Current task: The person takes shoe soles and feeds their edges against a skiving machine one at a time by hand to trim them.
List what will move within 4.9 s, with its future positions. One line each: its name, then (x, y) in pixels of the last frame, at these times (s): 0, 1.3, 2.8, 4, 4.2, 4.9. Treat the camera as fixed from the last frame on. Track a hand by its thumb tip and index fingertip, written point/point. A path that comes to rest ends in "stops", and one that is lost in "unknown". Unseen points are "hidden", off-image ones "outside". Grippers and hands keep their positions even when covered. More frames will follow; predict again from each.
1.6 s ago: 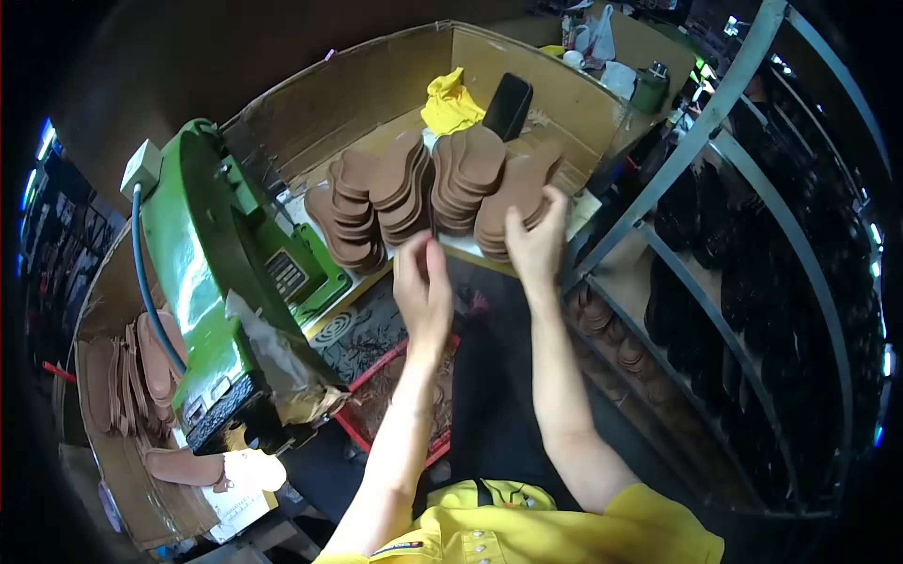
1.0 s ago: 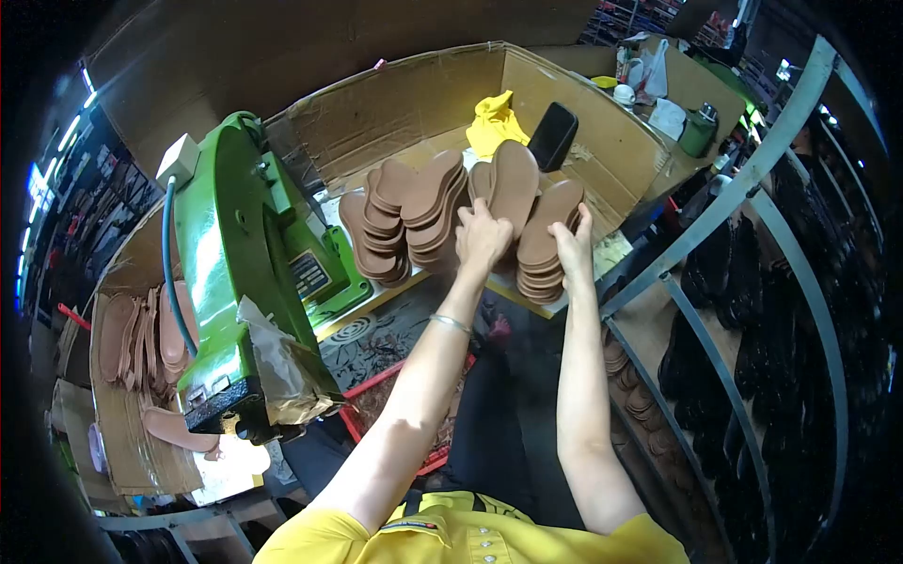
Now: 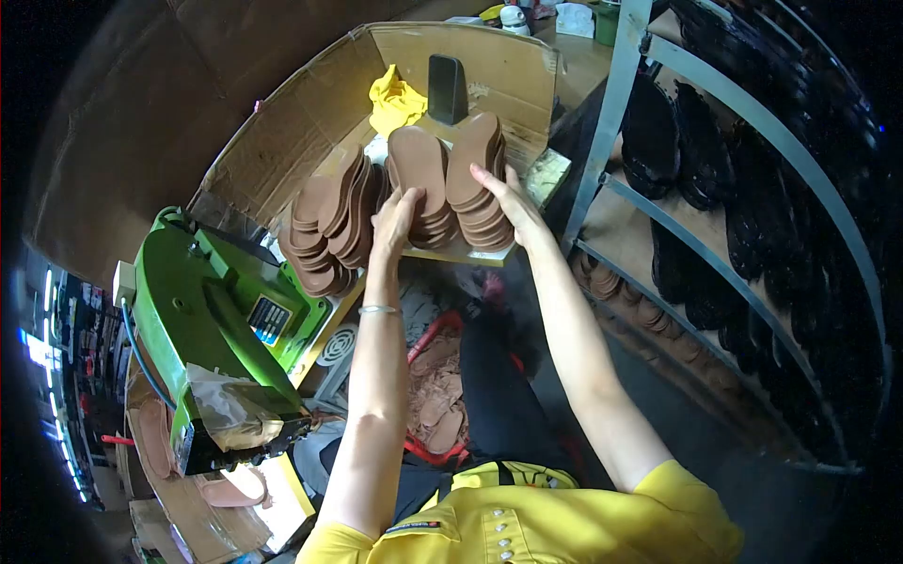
bunch of stacked brown soles: (450, 183) (656, 410) hidden hidden hidden hidden
bunch of stacked brown soles: (329, 219) (329, 219) hidden (336, 218) (339, 236) (364, 234)
left hand: (417, 192)/(412, 190) (629, 415)/(626, 392) (648, 358)/(642, 358) (308, 223)/(287, 231) (305, 254)/(284, 260) (324, 246)/(313, 249)
right hand: (474, 168)/(493, 162) (642, 472)/(642, 450) (654, 405)/(655, 408) (336, 206)/(362, 187) (349, 219)/(362, 197) (371, 214)/(397, 191)

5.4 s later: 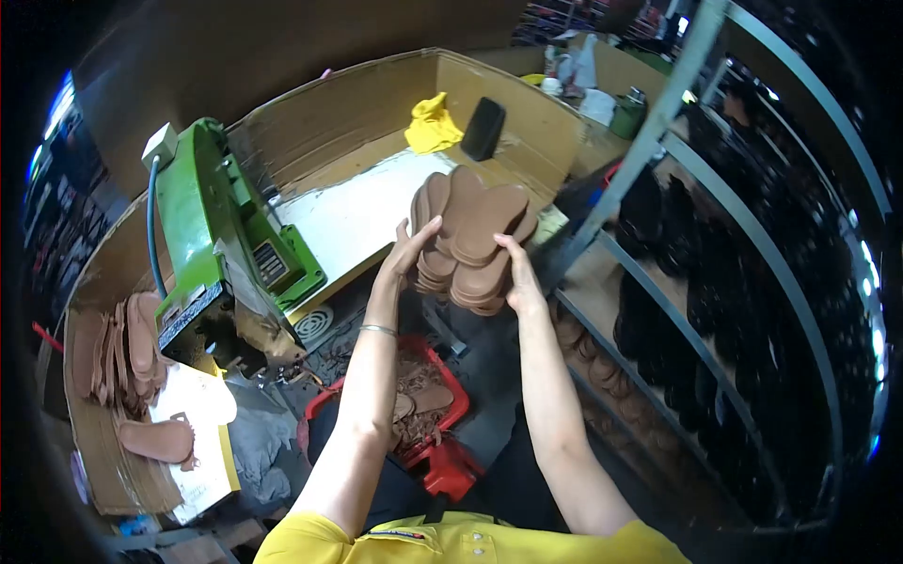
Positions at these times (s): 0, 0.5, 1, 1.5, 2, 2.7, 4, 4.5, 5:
bunch of stacked brown soles: (471, 237) (599, 411) (625, 506) (642, 465) hidden hidden hidden hidden hidden
brown shoe sole: (157, 440) (157, 440) (157, 440) (157, 440) (157, 440) (157, 440) (163, 466) (196, 461) (266, 460)
left hand: (437, 224)/(414, 226) (575, 436)/(571, 389) (616, 494)/(609, 493) (642, 459)/(636, 466) (623, 475)/(621, 469) (326, 466)/(318, 457) (162, 472)/(162, 468) (175, 471)/(167, 461) (246, 455)/(240, 443)
right hand: (499, 238)/(491, 237) (585, 464)/(582, 435) (627, 523)/(620, 519) (671, 466)/(665, 465) (610, 495)/(606, 495) (571, 476)/(561, 476) (228, 368)/(227, 345) (388, 308)/(397, 287) (352, 322)/(344, 312)

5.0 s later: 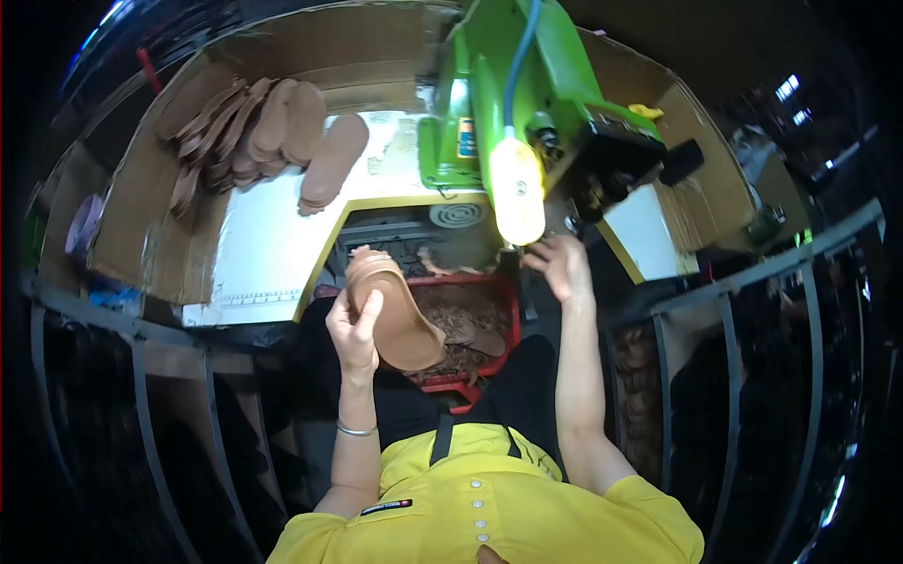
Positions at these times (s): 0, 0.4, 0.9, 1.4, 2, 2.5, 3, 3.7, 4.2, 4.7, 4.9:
brown shoe sole: (394, 310) (394, 323) (427, 329) (526, 309) (554, 265) (478, 277) (516, 299) (544, 272) (488, 275) (508, 308) (583, 275)
left hand: (379, 293)/(375, 277) (393, 302)/(386, 290) (428, 313)/(422, 302) (529, 283)/(515, 276) (513, 280)/(502, 266) (409, 305)/(399, 291) (515, 285)/(511, 275) (496, 299)/(491, 268) (403, 290)/(400, 284) (489, 375)/(481, 355) (387, 245)/(373, 231)
right hand: (554, 236)/(546, 224) (497, 317)/(489, 311) (494, 276)/(496, 252) (491, 390)/(485, 365) (616, 275)/(614, 259) (546, 274)/(551, 247) (516, 293)/(540, 262) (616, 291)/(609, 281) (543, 273)/(543, 254) (514, 271)/(520, 257) (627, 246)/(638, 230)

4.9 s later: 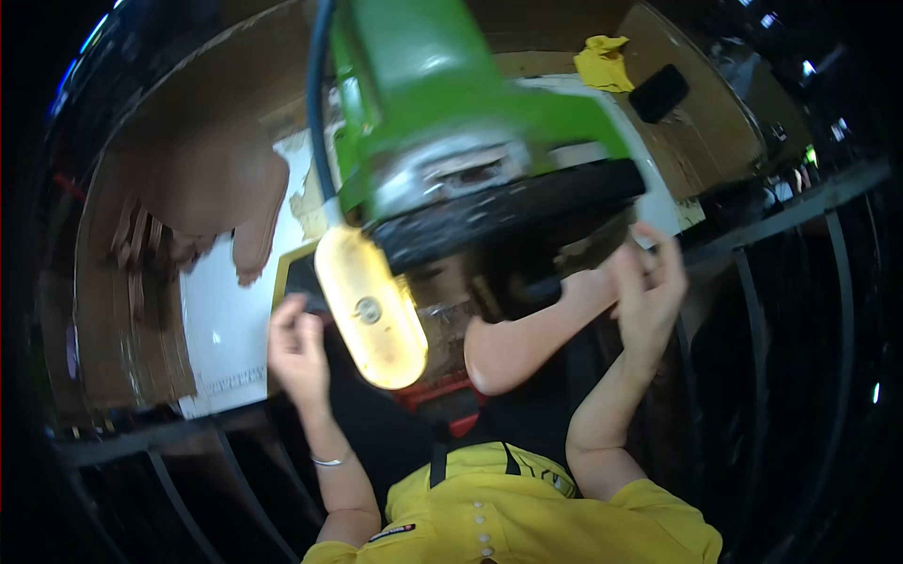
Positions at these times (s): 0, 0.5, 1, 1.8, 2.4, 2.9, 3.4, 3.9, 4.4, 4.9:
brown shoe sole: (543, 327) (529, 104) stops
brown shoe sole: (260, 219) (264, 257) (404, 357) (514, 339) (420, 347) (451, 384) (512, 354) (457, 340) (453, 366) (586, 175)
left hand: (317, 316)/(298, 304) (271, 298)/(235, 282) (391, 365)/(339, 311) (464, 342)/(456, 319) (343, 360)/(338, 343) (458, 356)/(452, 330) (454, 345)/(444, 316) (382, 355)/(372, 334) (436, 413)/(429, 399) (254, 241)/(230, 231)
right hand: (608, 255)/(621, 227) (489, 229)/(495, 214) (496, 370)/(495, 341) (587, 339)/(594, 314) (505, 305)/(512, 255) (459, 324)/(464, 291) (566, 387)/(567, 363) (525, 293)/(525, 256) (447, 332)/(449, 282) (638, 190)/(646, 178)

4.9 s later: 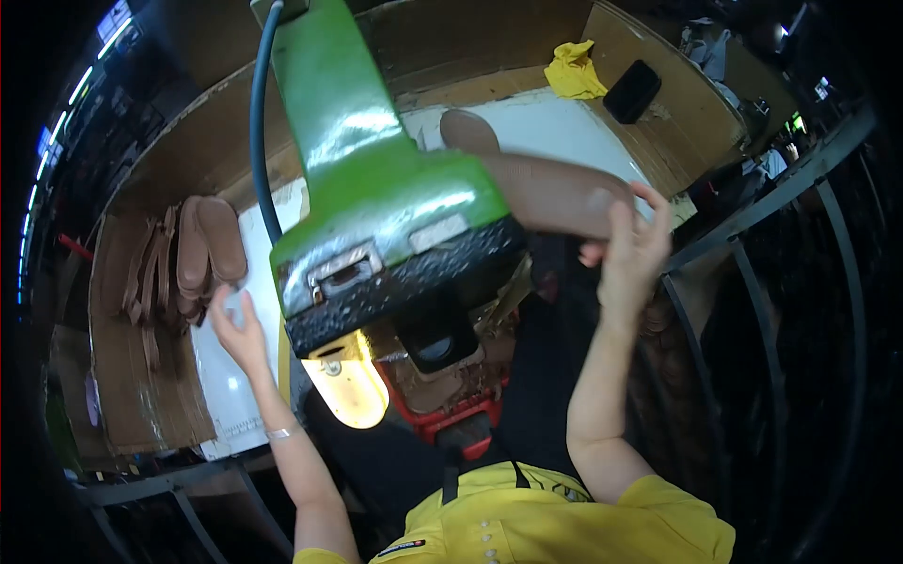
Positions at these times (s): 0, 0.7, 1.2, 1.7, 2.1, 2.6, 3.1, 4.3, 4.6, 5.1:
brown shoe sole: (223, 241) (309, 326) (472, 393) (513, 377) (485, 348) (401, 402) (467, 398) (480, 368) (433, 378) (430, 400)
left hand: (253, 295)/(230, 287) (324, 372)/(287, 360) (460, 382)/(456, 363) (466, 364)/(455, 340) (448, 372)/(436, 346) (349, 423)/(342, 411) (455, 361)/(452, 347) (428, 378)/(419, 365) (375, 391)/(366, 378) (418, 442)/(406, 434)
right hand: (604, 203)/(613, 189) (437, 349)/(427, 347) (505, 427)/(505, 399) (570, 405)/(567, 372) (570, 278)/(572, 255) (463, 350)/(462, 315) (468, 396)/(479, 347) (574, 346)/(574, 324) (512, 328)/(508, 294) (433, 358)/(430, 330)

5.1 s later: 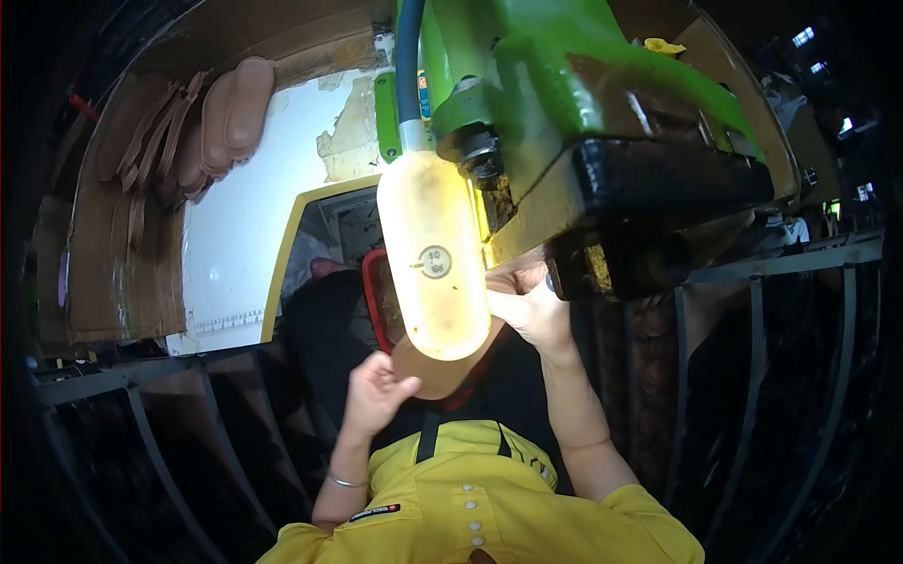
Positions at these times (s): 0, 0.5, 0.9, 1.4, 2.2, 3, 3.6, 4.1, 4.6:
brown shoe sole: (459, 338) (645, 206) (576, 79) (571, 73) hidden hidden hidden hidden hidden
brown shoe sole: (248, 104) (248, 104) (257, 96) (415, 332) (526, 342) (433, 325) (507, 344) (529, 323) (433, 328)
left hand: (416, 381)/(406, 369) (293, 204)/(272, 186) (269, 125)/(231, 117) (373, 379)/(325, 313) (487, 307)/(483, 291) (351, 332)/(346, 310) (506, 291)/(504, 273) (457, 321)/(453, 286) (361, 339)/(353, 333)
right hand: (475, 293)/(481, 260) (685, 218)/(692, 209) (560, 133)/(579, 125) (484, 294)/(468, 279) (553, 390)/(559, 363) (528, 291)/(535, 253) (494, 374)/(511, 333) (616, 338)/(616, 314) (523, 296)/(529, 252)

